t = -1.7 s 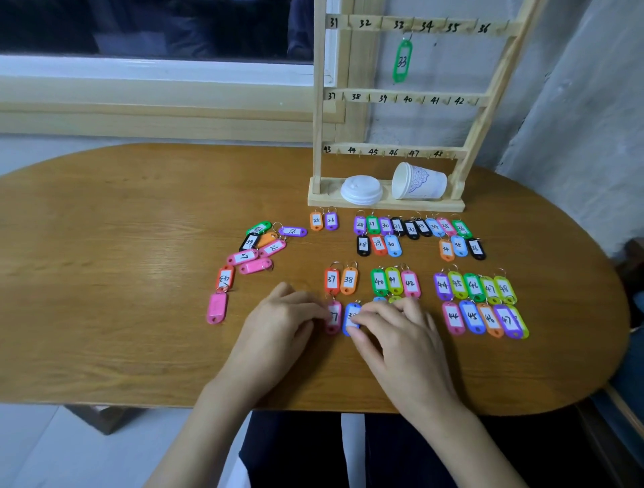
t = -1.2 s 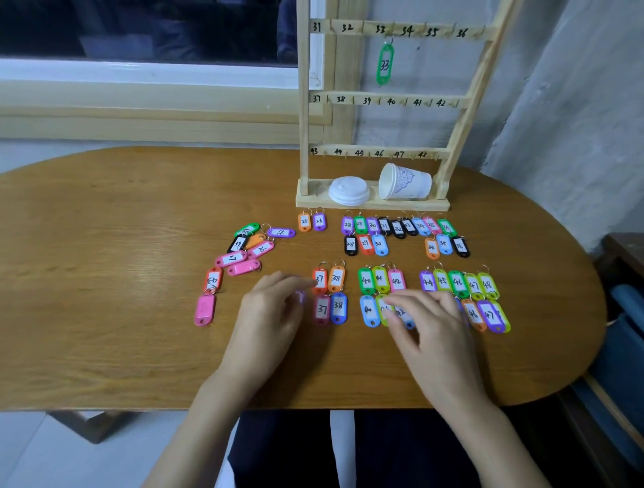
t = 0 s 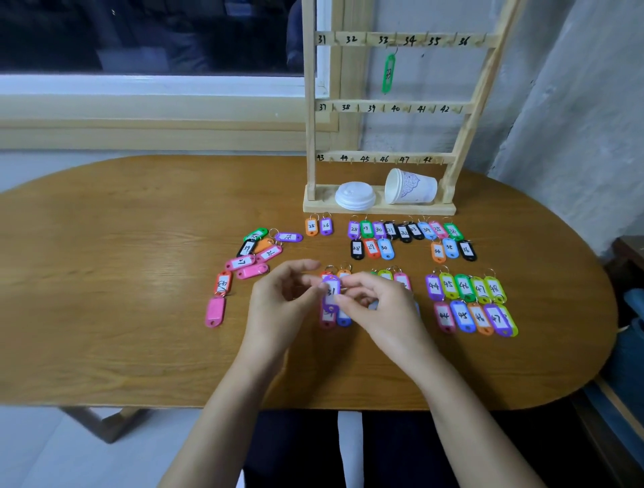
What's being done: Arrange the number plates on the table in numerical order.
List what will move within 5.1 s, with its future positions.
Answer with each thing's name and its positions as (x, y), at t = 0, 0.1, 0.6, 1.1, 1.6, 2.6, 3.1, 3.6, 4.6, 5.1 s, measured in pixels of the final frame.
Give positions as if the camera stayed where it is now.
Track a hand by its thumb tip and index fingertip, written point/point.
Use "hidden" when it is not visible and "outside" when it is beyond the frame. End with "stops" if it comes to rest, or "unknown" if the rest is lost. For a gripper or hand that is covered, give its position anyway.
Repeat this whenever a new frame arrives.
purple number tag 31: (331, 293) (330, 291) (329, 293) (352, 286) (382, 271) (410, 241) (400, 249) stops
pink number tag 27: (214, 311) (214, 311) (213, 305) (247, 294) (282, 282) (344, 240) (338, 237) (327, 222) (342, 222) (338, 227)
green number tag 43: (256, 234) (256, 234) (256, 234) (256, 234) (256, 234) (256, 234) (256, 234) (258, 232) (262, 228) (268, 210)
left hand: (323, 287)/(321, 265) (313, 286)/(312, 266) (232, 304)/(223, 288) (225, 290)/(230, 268) (278, 275)/(280, 252) (336, 235)/(337, 217) (331, 231)/(330, 214) (311, 222)/(311, 208) (263, 228)/(263, 217) (268, 212)/(266, 194)
right hand: (335, 296)/(334, 281) (336, 295)/(335, 280) (334, 294)/(333, 278) (355, 288)/(355, 277) (384, 272)/(387, 265) (413, 234)/(414, 232) (398, 226)/(398, 224) (330, 224)/(330, 220) (345, 217)/(345, 209) (342, 206)/(342, 204)

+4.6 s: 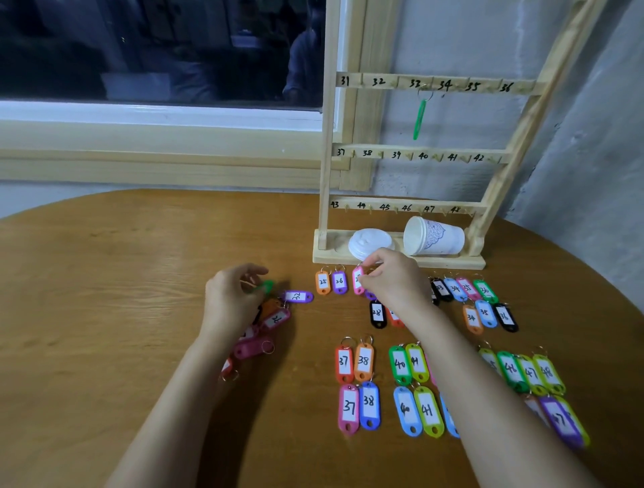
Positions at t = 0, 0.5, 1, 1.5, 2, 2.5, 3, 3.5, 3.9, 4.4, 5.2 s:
green number tag 43: (267, 287) (276, 271) (306, 297) (349, 278) (352, 293) (413, 309) (480, 340) (459, 372) hidden hidden hidden
purple number tag 32: (298, 297) (298, 297) (298, 297) (299, 296) (299, 298) (315, 295) (335, 310) (350, 324) (369, 342) (408, 346) (418, 350)
pink number tag 26: (275, 319) (275, 319) (275, 319) (275, 319) (275, 319) (275, 319) (275, 319) (275, 319) (275, 319) (275, 319) (296, 319)
left hand: (268, 287)/(269, 273) (275, 273)/(275, 252) (299, 295)/(296, 267) (288, 287)/(295, 276) (292, 303)/(302, 292) (313, 300)/(315, 292) (335, 307)/(339, 300) (341, 316)/(344, 307) (359, 332)/(359, 329) (272, 303)/(273, 298) (300, 314)/(303, 312)
right hand: (363, 274)/(363, 264) (361, 264)/(362, 262) (322, 288)/(314, 268) (353, 280)/(351, 272) (353, 295)/(357, 288) (415, 311)/(416, 304) (489, 339)/(486, 331) (464, 357)/(468, 348) (393, 352)/(389, 343) (406, 345)/(406, 336) (417, 346)/(418, 340)

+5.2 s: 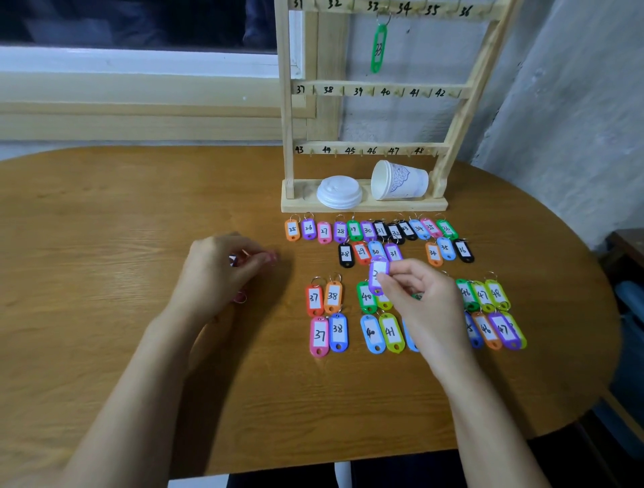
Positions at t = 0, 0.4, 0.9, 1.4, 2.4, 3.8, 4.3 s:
purple number tag 32: (378, 276) (409, 269) (432, 231) (408, 251) stops
pink number tag 26: (264, 260) (287, 250) (293, 255) (293, 255) (305, 257) (373, 248) (362, 236)
pink number tag 25: hidden hidden hidden hidden hidden (272, 257) (307, 240)
left hand: (268, 256)/(271, 255) (285, 254)/(287, 247) (292, 260)/(292, 254) (292, 260)/(292, 254) (297, 265)/(296, 249) (269, 255)/(275, 253) (298, 239)/(299, 229)
right hand: (379, 275)/(381, 270) (412, 268)/(415, 258) (436, 227)/(436, 220) (407, 241)/(410, 238) (308, 266)/(307, 260) (378, 255)/(377, 253) (368, 240)/(367, 234)

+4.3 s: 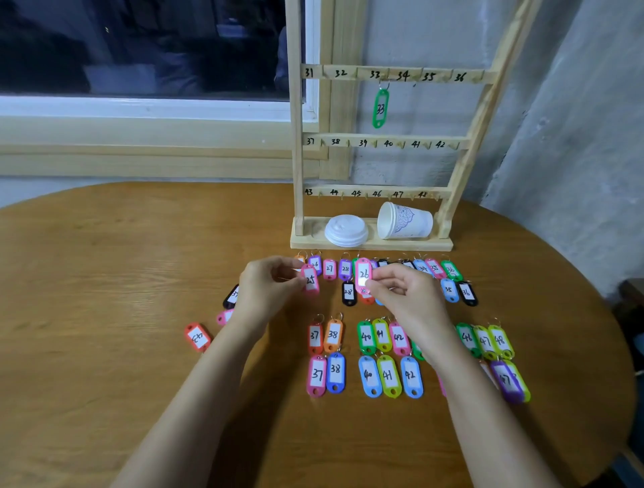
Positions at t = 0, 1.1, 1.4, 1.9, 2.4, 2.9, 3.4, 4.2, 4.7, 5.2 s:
pink number tag 26: (363, 277) (316, 291) stops
pink number tag 25: (310, 279) (300, 290) stops
pink number tag 27: (225, 317) (225, 317) (225, 317) (218, 307) (258, 286) (336, 282) (332, 293) stops
black number tag 39: (232, 296) hidden hidden (215, 276) (232, 274) (274, 292) (285, 295) (349, 286) (387, 285) (432, 282)
orange number tag 39: hidden (242, 285) (242, 285) (242, 285) (242, 285) hidden hidden (249, 288) (262, 284) (275, 289)
left hand: (303, 277)/(304, 267) (251, 266)/(255, 256) (244, 290)/(239, 279) (223, 277)/(224, 269) (235, 271)/(238, 263) (278, 284)/(276, 272) (278, 290)/(282, 282) (254, 289)/(252, 281) (261, 283)/(261, 278) (291, 283)/(299, 267)
right hand: (368, 281)/(367, 276) (315, 277)/(310, 273) (264, 297)/(260, 291) (238, 296)/(235, 281) (268, 286)/(267, 288) (338, 271)/(333, 265) (330, 265)/(328, 258) (353, 290)/(350, 282) (388, 290)/(387, 283) (435, 280)/(436, 289)

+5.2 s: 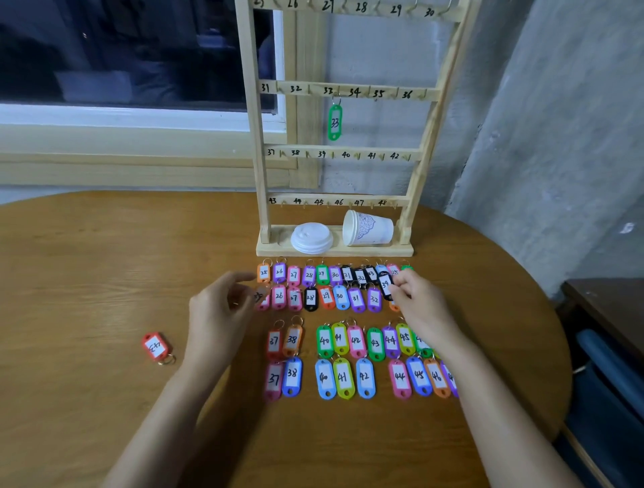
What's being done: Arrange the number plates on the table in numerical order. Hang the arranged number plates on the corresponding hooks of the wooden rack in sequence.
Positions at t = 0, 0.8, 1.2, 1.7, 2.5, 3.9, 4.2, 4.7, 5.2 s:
black number tag 39: (386, 286) (380, 289) (318, 330) (307, 344) hidden hidden (308, 340) stops
orange number tag 39: (234, 296) (255, 305) (240, 331) (243, 337) (307, 348) hidden hidden hidden (310, 376)
red number tag 43: (156, 346) (156, 346) (156, 346) (156, 346) (154, 342) (358, 358) (402, 365) (384, 379) (384, 379)
left hand: (249, 290)/(258, 275) (246, 305)/(252, 291) (235, 338)/(236, 320) (235, 343)/(235, 327) (153, 346)/(172, 329) (353, 364)/(352, 351) (353, 372)/(364, 360) (347, 357)/(357, 343) (249, 281)/(254, 274)
right hand: (392, 284)/(392, 293) (385, 291)/(382, 292) (320, 325)/(324, 309) (305, 327)/(310, 319) (312, 353)/(312, 348) (365, 358)/(364, 351) (405, 360)/(407, 350) (388, 329)/(388, 323) (295, 255)/(293, 252)

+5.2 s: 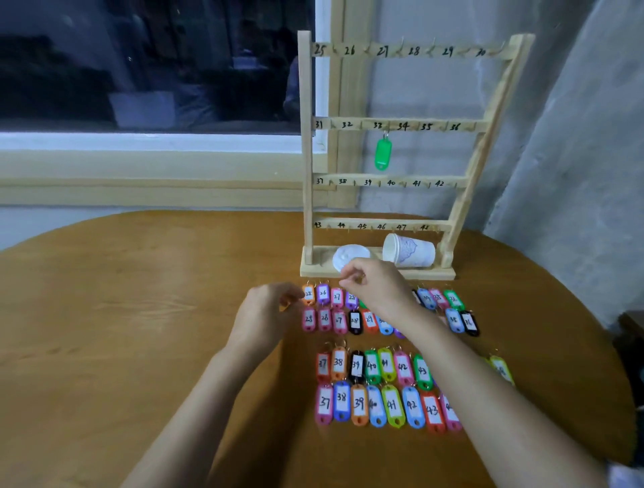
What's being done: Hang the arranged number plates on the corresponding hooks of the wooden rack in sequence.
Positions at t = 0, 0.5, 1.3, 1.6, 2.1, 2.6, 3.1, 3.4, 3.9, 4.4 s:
pink number tag 25: (309, 319) (308, 318) (299, 255) (307, 146) (332, 59) (323, 69) (337, 73) hidden hidden hidden
orange number tag 25: (308, 294) (308, 291) (315, 243) (343, 143) (341, 78) (335, 73) (329, 86) stops
left hand: (299, 303)/(303, 297) (310, 309)/(315, 298) (295, 245)/(293, 246) (299, 124)/(305, 127) (323, 24)/(325, 29) (325, 35)/(325, 48) (310, 140)/(311, 150) (308, 267)/(307, 269) (329, 304)/(326, 296) (318, 301)/(320, 298)
right hand: (342, 279)/(340, 276) (311, 273)/(312, 274) (317, 219)/(317, 222) (344, 112)/(343, 118) (340, 27)/(340, 34) (348, 19)/(338, 35) (346, 123)/(342, 122) (344, 244)/(337, 249) (328, 271)/(318, 268) (321, 271)/(319, 276)

